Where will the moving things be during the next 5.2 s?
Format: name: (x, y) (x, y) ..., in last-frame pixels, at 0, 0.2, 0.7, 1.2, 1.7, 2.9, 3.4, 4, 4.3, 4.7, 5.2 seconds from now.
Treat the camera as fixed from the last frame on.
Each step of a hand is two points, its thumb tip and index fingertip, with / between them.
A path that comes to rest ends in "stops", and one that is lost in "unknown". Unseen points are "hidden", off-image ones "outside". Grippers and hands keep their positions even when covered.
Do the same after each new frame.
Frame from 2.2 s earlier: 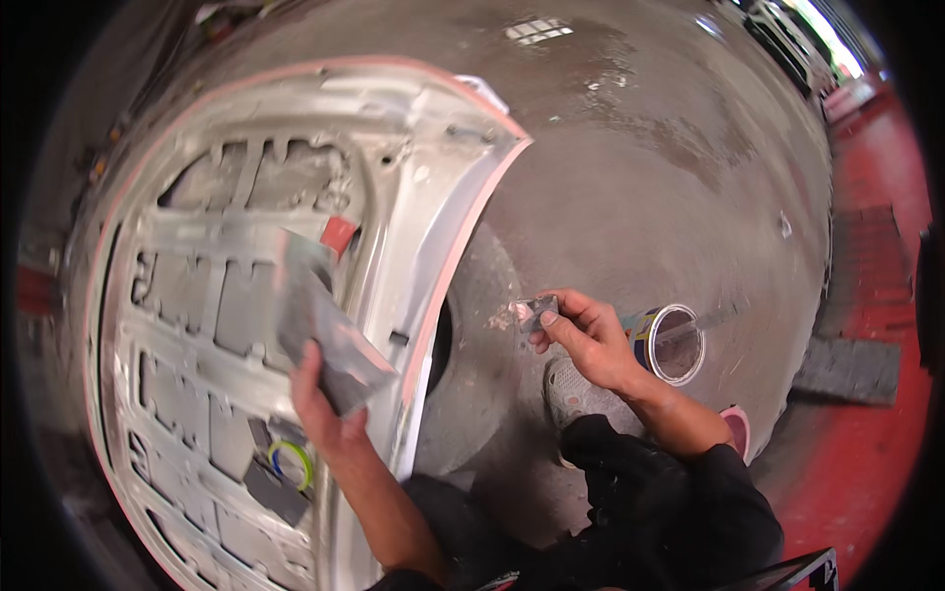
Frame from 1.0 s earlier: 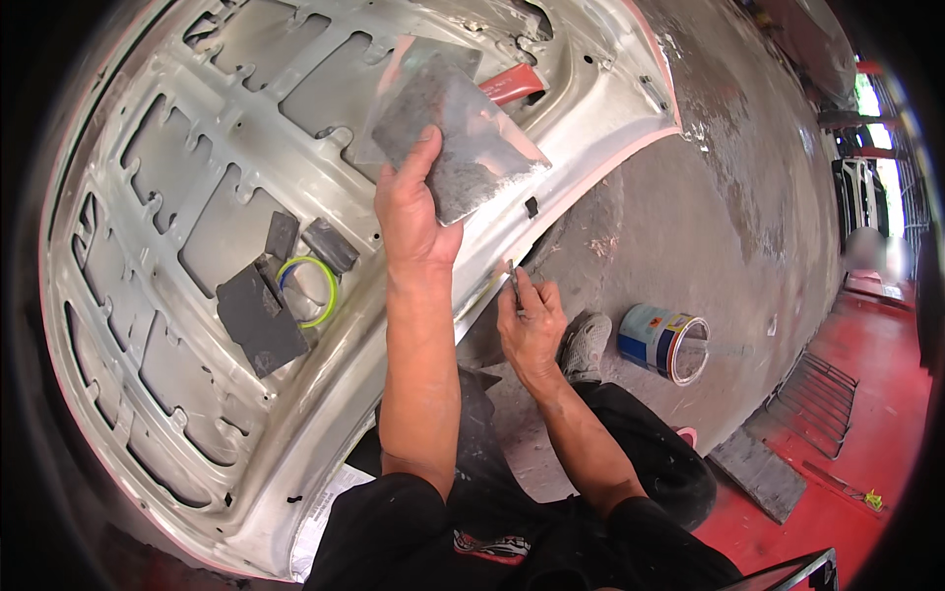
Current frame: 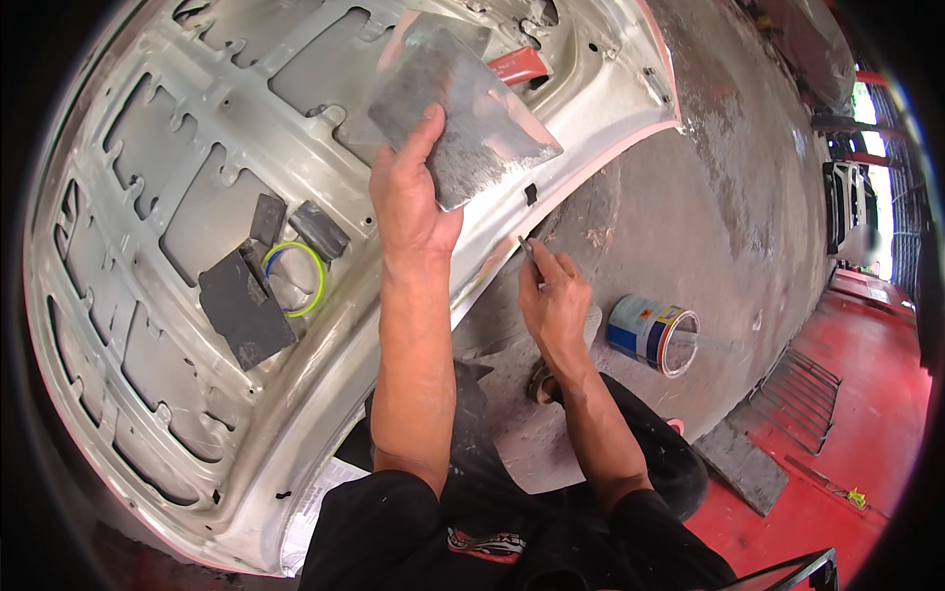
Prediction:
small folded sandpaper piece: (526, 247) (510, 246) (520, 241) (530, 236) (481, 267) (471, 278) (693, 174) (689, 128) (680, 124) (665, 130) (632, 147)
scuffed metal putty spreader: (461, 121) (459, 122) (460, 120) (458, 122) (460, 124) (461, 127) (495, 155) (519, 173) (509, 171) (513, 168) (505, 159)
dark metal putty spreader: (418, 56) (417, 57) (418, 49) (423, 45) (411, 56) (404, 65) (468, 66) (526, 88) (517, 83) (517, 76) (500, 67)
left hand: (433, 109)/(432, 88) (432, 110)/(430, 87) (430, 111)/(430, 89) (430, 111)/(426, 88) (433, 108)/(429, 93) (433, 111)/(429, 93) (464, 133)/(456, 111) (500, 162)/(498, 139) (488, 161)/(488, 140) (485, 159)/(486, 136) (476, 149)/(476, 125)
right hand: (532, 265)/(534, 246) (519, 266)/(519, 243) (472, 311)/(469, 284) (537, 254)/(537, 233) (488, 292)/(486, 266) (480, 300)/(478, 274) (680, 178)/(682, 172) (687, 134)/(685, 127) (679, 132)/(676, 126) (661, 139)/(658, 130) (631, 156)/(628, 145)

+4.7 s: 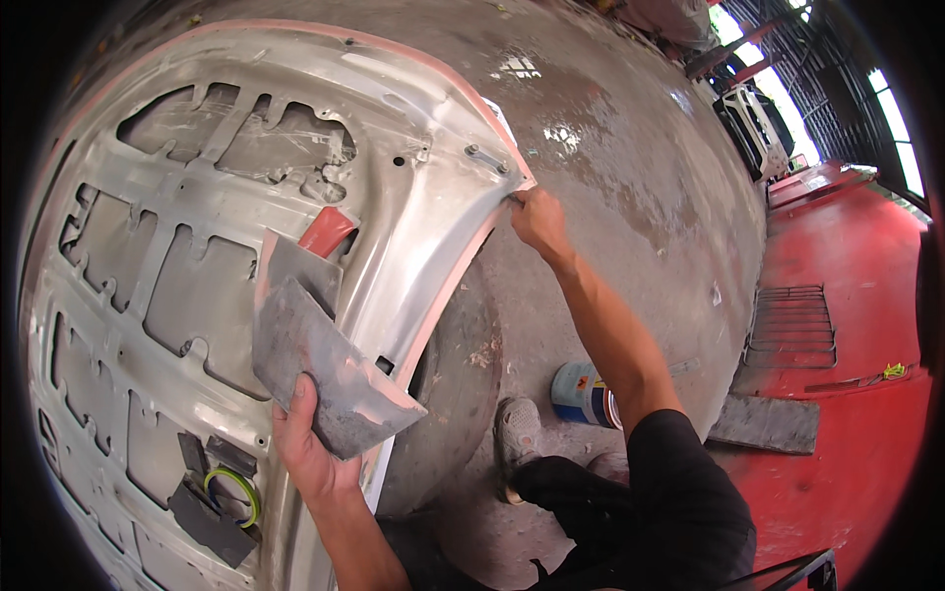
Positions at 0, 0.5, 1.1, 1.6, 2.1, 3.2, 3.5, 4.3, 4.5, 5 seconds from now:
small folded sandpaper piece: (514, 198) (478, 244) (430, 336) (387, 422) hidden (491, 418) (475, 421) stops
scuffed metal putty spreader: (331, 372) (317, 372) (290, 370) (277, 378) (274, 381) (345, 386) (440, 382) (425, 466) (414, 575) (410, 585)
dark metal putty spreader: (297, 273) (272, 280) (236, 298) (219, 308) (215, 317) (308, 265) (411, 243) (584, 202) (557, 179) (537, 165)
left hand: (297, 383)/(297, 349) (283, 382)/(283, 345) (258, 381)/(262, 343) (248, 383)/(253, 343) (246, 382)/(248, 342) (307, 389)/(310, 338) (428, 395)/(397, 328) (426, 472)/(392, 431) (409, 580)/(366, 544) (395, 589)/(366, 558)
right hand: (517, 206)/(512, 196) (486, 249)/(480, 236) (430, 354)/(425, 340) (398, 436)/(386, 417) (385, 492)/(373, 478) (505, 428)/(486, 412) (481, 400)/(469, 374) (599, 193)/(590, 186) (579, 173)/(570, 169) (555, 155)/(546, 146)

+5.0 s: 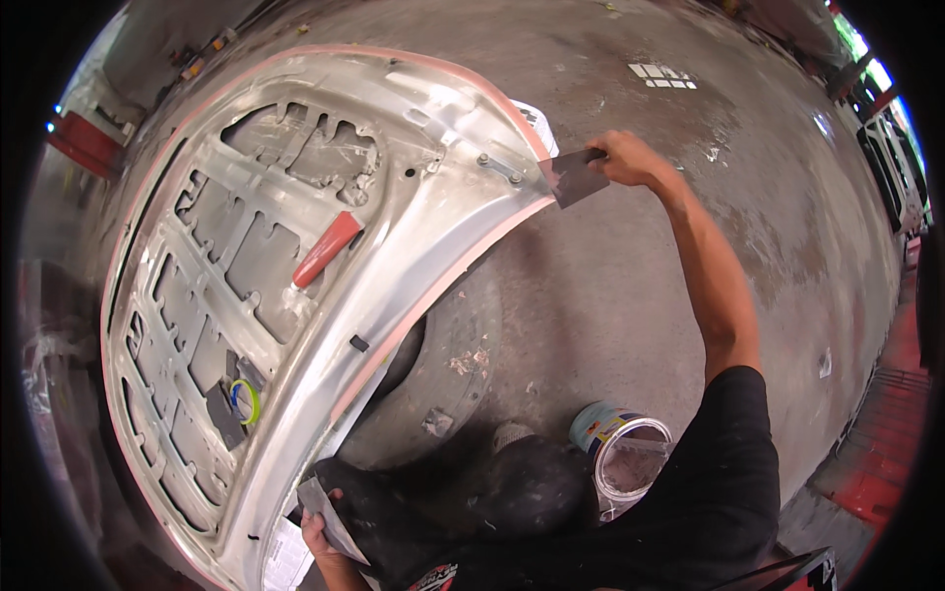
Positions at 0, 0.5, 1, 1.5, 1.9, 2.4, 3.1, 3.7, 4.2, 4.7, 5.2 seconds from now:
dark metal putty spreader: (577, 177) (584, 180) (584, 173) (571, 170) (561, 175) (500, 207) (510, 200) (477, 228) (421, 283) (366, 345) (329, 362)
left hand: (314, 515)/(315, 486) (318, 522)/(319, 488) (317, 520)/(317, 488) (316, 517)/(315, 486) (318, 522)/(319, 491) (319, 523)/(320, 493) (324, 529)/(326, 499) (324, 529)/(327, 500) (326, 527)/(335, 502) (328, 530)/(339, 499) (329, 535)/(339, 499)
right hand: (597, 165)/(590, 156) (602, 161)/(594, 155) (606, 158)/(599, 153) (587, 158)/(576, 148) (580, 163)/(568, 152) (519, 192)/(509, 181) (523, 186)/(513, 173) (495, 211)/(486, 205) (434, 266)/(431, 263) (376, 332)/(374, 323) (345, 352)/(342, 336)

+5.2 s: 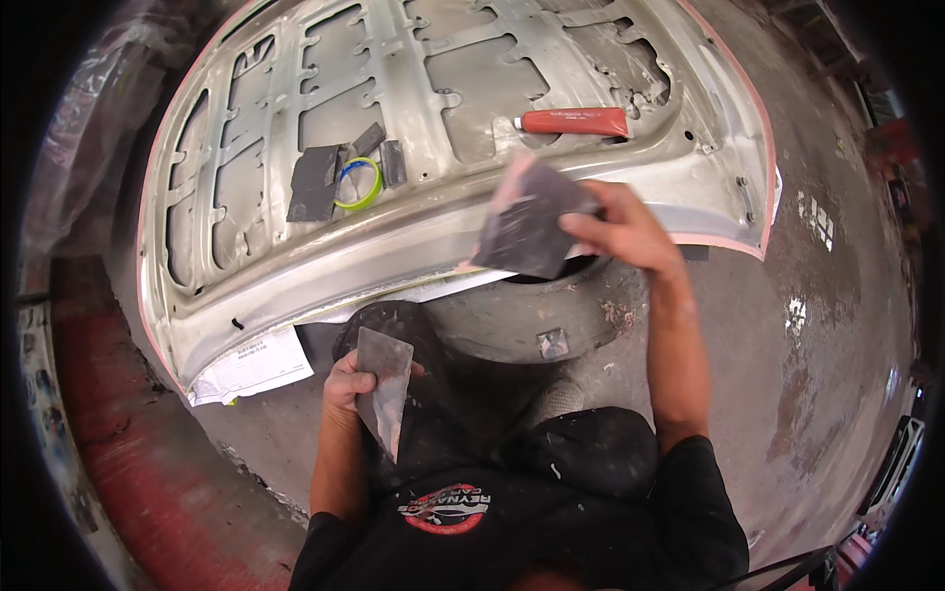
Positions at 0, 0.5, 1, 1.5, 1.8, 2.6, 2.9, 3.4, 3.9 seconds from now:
scuffed metal putty spreader: (384, 386) (381, 377) (377, 375) (431, 342) (358, 365) (362, 361) (366, 368) (363, 372) (357, 367)
dark metal putty spreader: (532, 217) (688, 264) (695, 263) (473, 269) (374, 299) (387, 308) (394, 317) (395, 322) (388, 317)
left hand: (363, 386)/(400, 352) (362, 372)/(397, 340) (358, 368)/(388, 336) (416, 338)/(425, 307) (342, 360)/(355, 328) (344, 355)/(360, 323) (349, 364)/(369, 334) (345, 363)/(369, 341) (341, 353)/(363, 335)
right hand: (568, 223)/(560, 206) (718, 276)/(712, 255) (717, 286)/(710, 268) (490, 324)/(464, 299) (521, 293)/(521, 265) (559, 284)/(553, 243) (494, 300)/(480, 260) (474, 306)/(459, 269) (566, 280)/(563, 239)

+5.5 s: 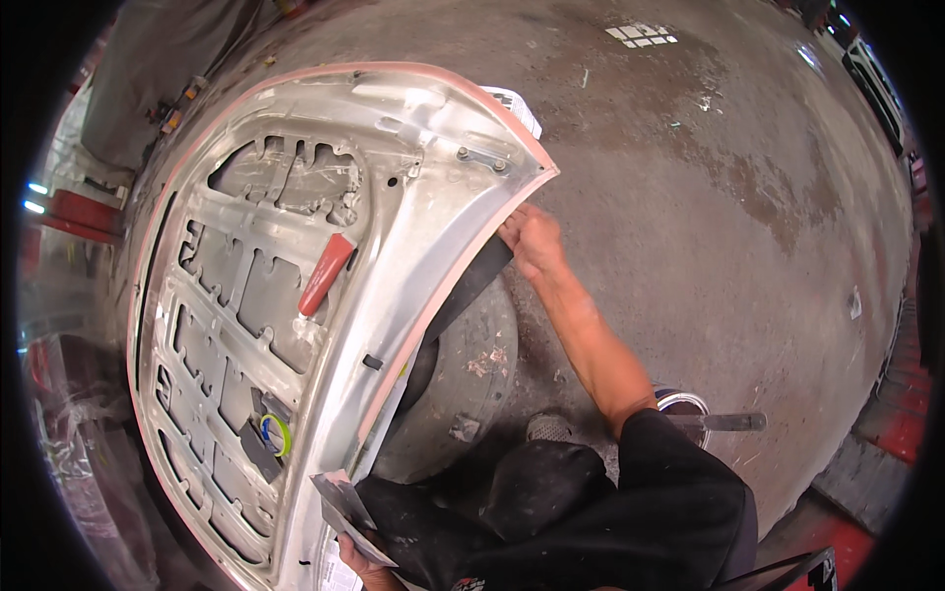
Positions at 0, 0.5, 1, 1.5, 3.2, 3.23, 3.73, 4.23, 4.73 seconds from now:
scuffed metal putty spreader: (351, 532) (356, 533) (357, 533) (352, 524) (355, 409) (354, 410) (393, 396) (180, 434) (199, 452)
dark metal putty spreader: (344, 498) (346, 497) (347, 495) (346, 492) (468, 322) (470, 320) (454, 379) (460, 261) (354, 398)
left hand: (334, 529)/(341, 513) (338, 534)/(347, 515) (338, 533)/(343, 513) (335, 509)/(341, 490) (338, 415)/(344, 394) (336, 415)/(342, 395) (388, 396)/(385, 370) (165, 441)/(158, 412) (117, 466)/(106, 449)
right hand: (512, 221)/(502, 200) (515, 222)/(511, 200) (536, 192)/(531, 178) (581, 179)/(577, 175) (489, 328)/(487, 292) (490, 328)/(489, 291) (505, 410)/(459, 417) (469, 263)/(456, 225) (346, 398)/(342, 365)

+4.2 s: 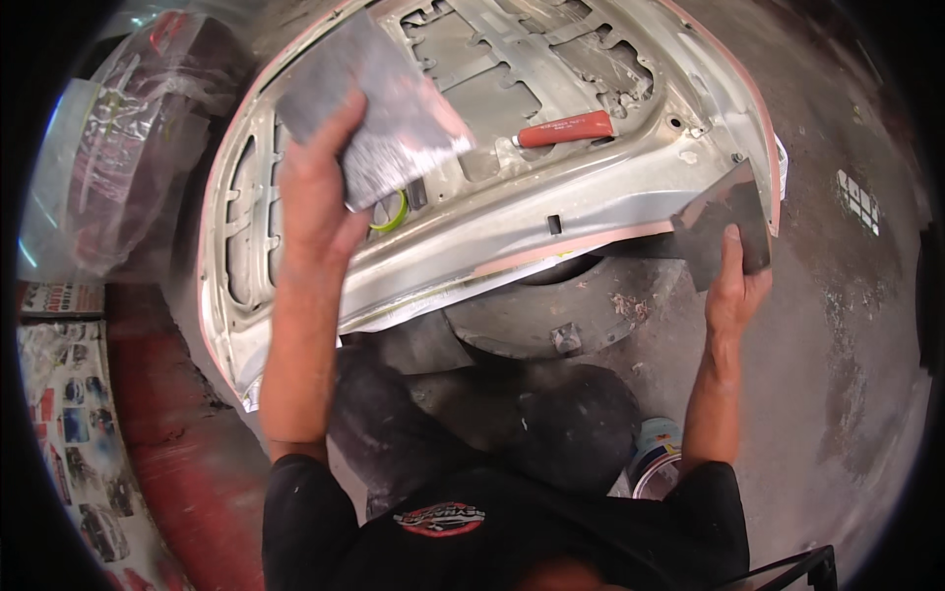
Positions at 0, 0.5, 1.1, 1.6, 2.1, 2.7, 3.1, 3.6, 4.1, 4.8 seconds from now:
scuffed metal putty spreader: (374, 111) (363, 146) (354, 181) (296, 222) (304, 316) (282, 303) (270, 319) (256, 318) (260, 324) (240, 328)
dark metal putty spreader: (722, 226) (570, 236) (468, 215) (342, 198) (349, 257) (313, 237) (296, 266) (264, 276) hidden hidden
left hand: (356, 99)/(364, 75) (229, 95)/(236, 70) (314, 122)/(340, 96) (244, 200)/(277, 172) (275, 315)/(289, 276) (243, 293)/(263, 269) (231, 312)/(250, 289) (217, 309)/(233, 285) (219, 304)/(234, 284) (204, 307)/(217, 291)
right hand: (730, 233)/(738, 203) (586, 229)/(597, 203) (433, 232)/(477, 200) (507, 334)/(508, 290) (469, 289)/(488, 278) (448, 294)/(452, 273) (410, 296)/(406, 285) (432, 293)/(429, 279) (371, 315)/(367, 313) (392, 303)/(387, 307)

